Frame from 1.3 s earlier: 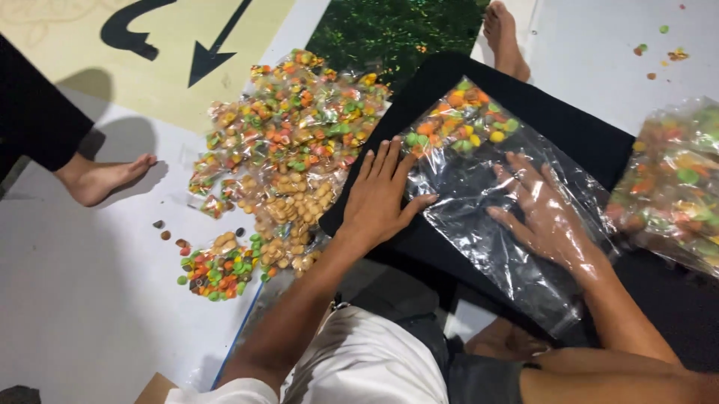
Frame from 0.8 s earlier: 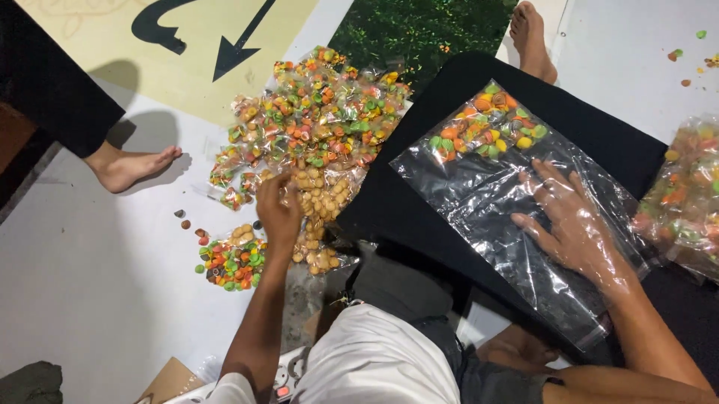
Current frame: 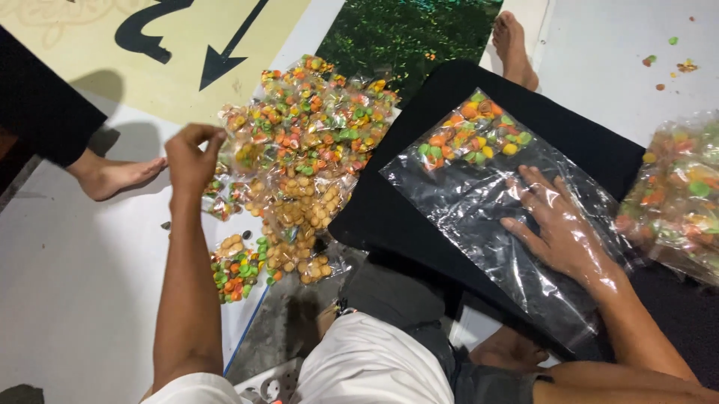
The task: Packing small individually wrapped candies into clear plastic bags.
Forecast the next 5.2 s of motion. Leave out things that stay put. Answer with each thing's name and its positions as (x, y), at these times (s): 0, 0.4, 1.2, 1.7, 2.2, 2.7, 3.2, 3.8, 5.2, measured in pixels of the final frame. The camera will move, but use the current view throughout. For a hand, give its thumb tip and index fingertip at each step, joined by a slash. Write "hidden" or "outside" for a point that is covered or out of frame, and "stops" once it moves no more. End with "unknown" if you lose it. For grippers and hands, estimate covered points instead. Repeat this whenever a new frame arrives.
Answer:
small clear packet of colorful candies: (243, 146) (352, 99) (532, 179) (553, 181) (550, 173) (549, 183) (549, 185) (548, 192) (576, 204)
left hand: (223, 138)/(221, 133) (331, 99)/(324, 82) (544, 181)/(551, 130) (547, 183)/(555, 178) (543, 192)/(537, 175) (537, 185)/(541, 170) (542, 187)/(547, 164) (549, 188)/(554, 186) (450, 217)/(442, 181)
right hand: (508, 225)/(509, 181) (558, 274)/(550, 228) (552, 182)/(547, 172) (565, 184)/(557, 179) (553, 195)/(559, 189) (550, 195)/(573, 166) (553, 194)/(556, 179) (552, 198)/(552, 193) (584, 212)/(590, 187)

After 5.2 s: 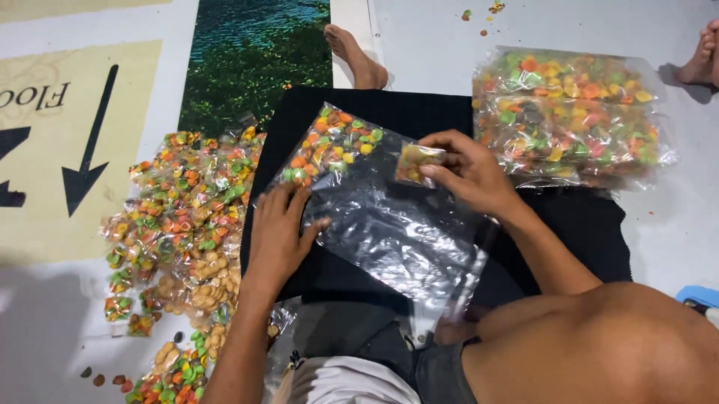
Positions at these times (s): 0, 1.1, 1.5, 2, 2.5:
small clear packet of colorful candies: (418, 165) (465, 264) (439, 262) (351, 209) (287, 197)
large clear plastic bag partly filled with candies: (376, 208) (362, 192) (353, 190) stops
left hand: (328, 219)/(309, 190) (407, 271)/(406, 269) (397, 266)/(400, 263) (402, 258)/(403, 260) (405, 264)/(402, 263)
right hand: (426, 169)/(421, 146) (492, 271)/(483, 267) (469, 268)/(454, 263) (404, 261)/(364, 224) (349, 224)/(302, 207)

